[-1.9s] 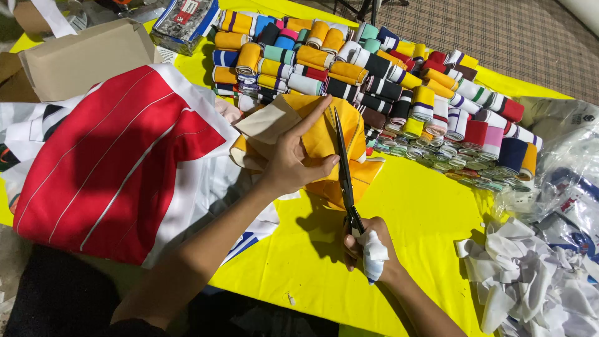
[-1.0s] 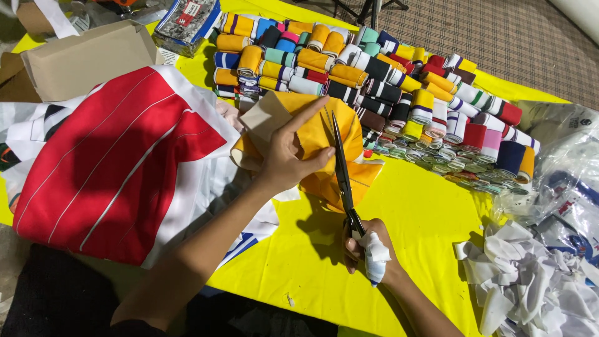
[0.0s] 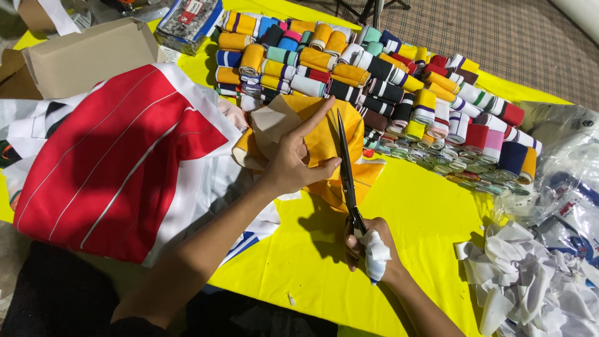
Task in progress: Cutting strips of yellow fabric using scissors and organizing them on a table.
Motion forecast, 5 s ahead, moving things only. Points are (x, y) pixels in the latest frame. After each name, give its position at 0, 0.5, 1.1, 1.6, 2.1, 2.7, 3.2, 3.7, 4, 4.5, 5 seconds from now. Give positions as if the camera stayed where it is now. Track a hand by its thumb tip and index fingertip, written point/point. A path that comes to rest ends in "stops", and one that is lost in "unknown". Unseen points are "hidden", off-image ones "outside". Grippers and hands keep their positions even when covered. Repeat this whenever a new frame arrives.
left hand: (340, 162)/(335, 100) (332, 143)/(326, 97) (333, 145)/(325, 97) (334, 150)/(329, 99) (338, 157)/(334, 102) (340, 164)/(335, 100) (330, 137)/(319, 94) (336, 152)/(328, 97) (339, 156)/(332, 97) (340, 160)/(333, 99) (329, 138)/(316, 93)

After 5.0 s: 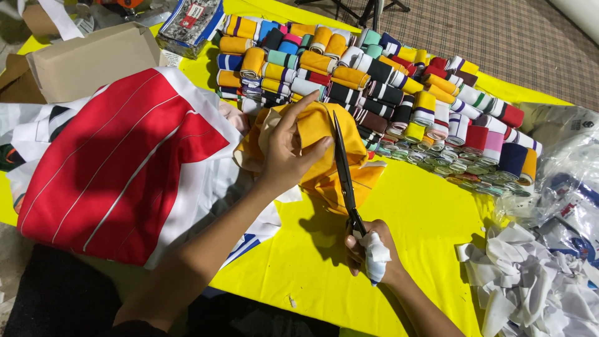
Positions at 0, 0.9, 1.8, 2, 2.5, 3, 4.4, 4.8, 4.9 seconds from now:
left hand: (329, 140)/(317, 96) (336, 155)/(327, 98) (342, 165)/(335, 102) (339, 160)/(333, 102) (332, 142)/(321, 97) (336, 153)/(327, 100) (335, 148)/(328, 100) (336, 154)/(330, 98) (337, 154)/(331, 99)

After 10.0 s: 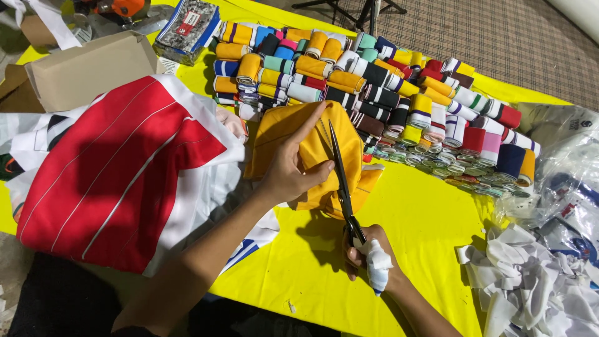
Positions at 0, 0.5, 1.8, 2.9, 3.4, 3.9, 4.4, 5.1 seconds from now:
left hand: (333, 164)/(324, 104) (334, 167)/(326, 105) (334, 166)/(325, 103) (337, 169)/(325, 106) (339, 172)/(325, 105) stops

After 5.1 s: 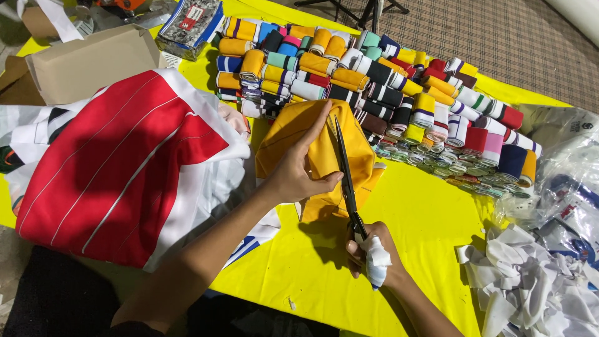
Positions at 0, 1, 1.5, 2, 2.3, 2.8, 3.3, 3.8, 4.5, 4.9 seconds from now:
black tailor scissors: (350, 201) (349, 202) (349, 201) (357, 202) (359, 203) (407, 190) (418, 231) (379, 204) (368, 211) (360, 211)
yellow fabric piece: (320, 155) (322, 155) (320, 154) (325, 157) (327, 162) (346, 149) (364, 167) (347, 165) (339, 163) (343, 167)
left hand: (340, 173)/(329, 103) (333, 149)/(319, 97) (336, 158)/(324, 98) (316, 133)/(316, 107) (298, 126)/(307, 127) (282, 165)/(295, 138) (289, 124)/(339, 71) (329, 170)/(313, 126) (334, 157)/(317, 141) (328, 149)/(310, 129)
right hand: (343, 241)/(358, 252) (349, 246)/(360, 253) (344, 244)/(358, 254) (378, 249)/(387, 256) (400, 249)/(383, 261) (450, 234)/(418, 242) (450, 298)/(415, 284) (409, 256)/(385, 267) (403, 265)/(378, 270) (381, 262)/(369, 268)

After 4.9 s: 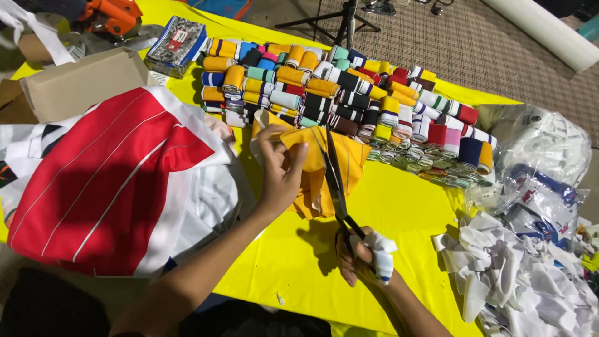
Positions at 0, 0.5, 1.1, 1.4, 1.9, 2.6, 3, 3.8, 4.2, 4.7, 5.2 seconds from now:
left hand: (304, 147)/(286, 129) (318, 164)/(307, 122) (323, 175)/(306, 125) (324, 176)/(307, 124) (324, 178)/(305, 124) (326, 183)/(305, 125) (327, 186)/(308, 126) (327, 192)/(307, 129) (318, 173)/(313, 132) (312, 164)/(304, 123) (317, 170)/(306, 124)
right hand: (359, 248)/(351, 258) (352, 255)/(355, 260) (336, 251)/(352, 258) (333, 251)/(348, 256) (333, 244)/(347, 257) (337, 247)/(348, 255) (331, 246)/(345, 255) (331, 247)/(350, 259) (333, 243)/(349, 255) (333, 244)/(343, 255) (337, 248)/(348, 256)

